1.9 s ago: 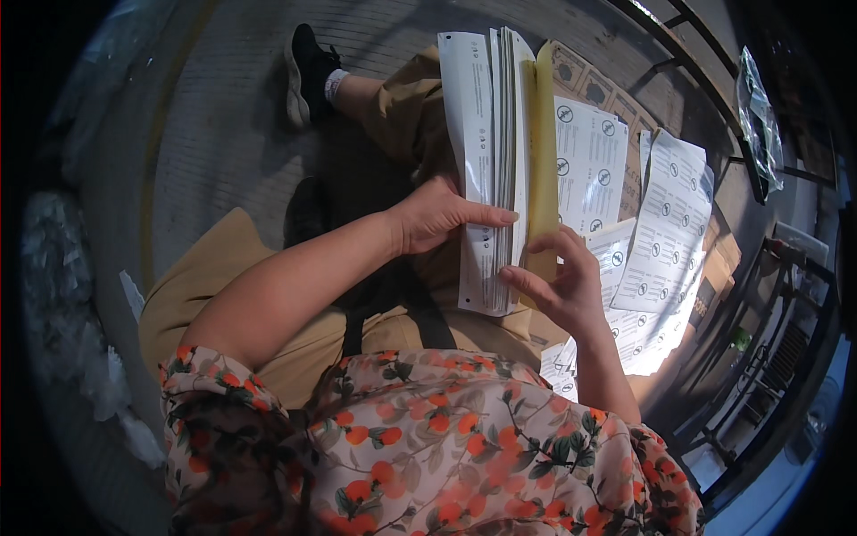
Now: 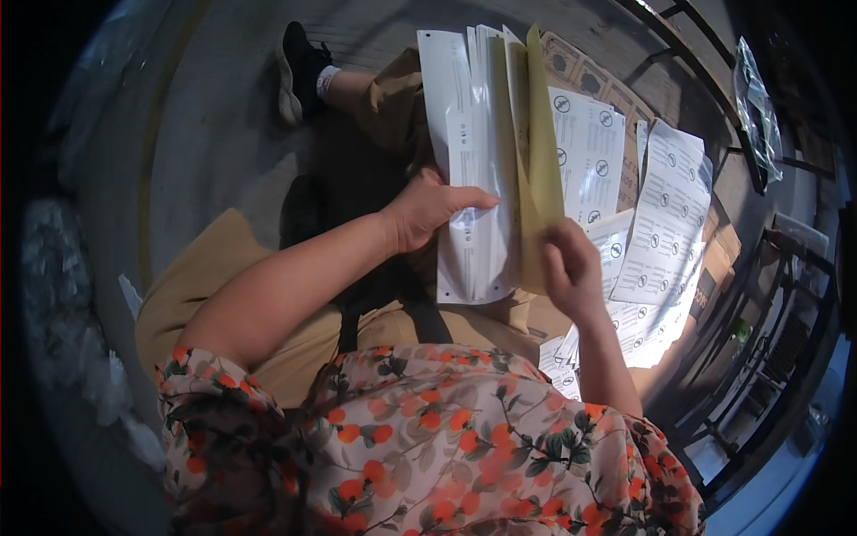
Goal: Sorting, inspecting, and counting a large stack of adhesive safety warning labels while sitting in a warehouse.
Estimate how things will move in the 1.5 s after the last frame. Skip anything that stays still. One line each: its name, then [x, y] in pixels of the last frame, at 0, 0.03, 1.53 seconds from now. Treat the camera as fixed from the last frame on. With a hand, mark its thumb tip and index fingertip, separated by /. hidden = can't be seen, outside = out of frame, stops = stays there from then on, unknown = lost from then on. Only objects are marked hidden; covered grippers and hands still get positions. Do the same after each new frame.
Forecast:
thin bunch of yellow-backed warning label sheets: [540, 163] [538, 163] [659, 233]
left hand: [495, 203]/[499, 185] [494, 201]/[498, 185] [477, 206]/[474, 179]
right hand: [534, 252]/[540, 238] [536, 251]/[541, 236] [603, 279]/[605, 273]

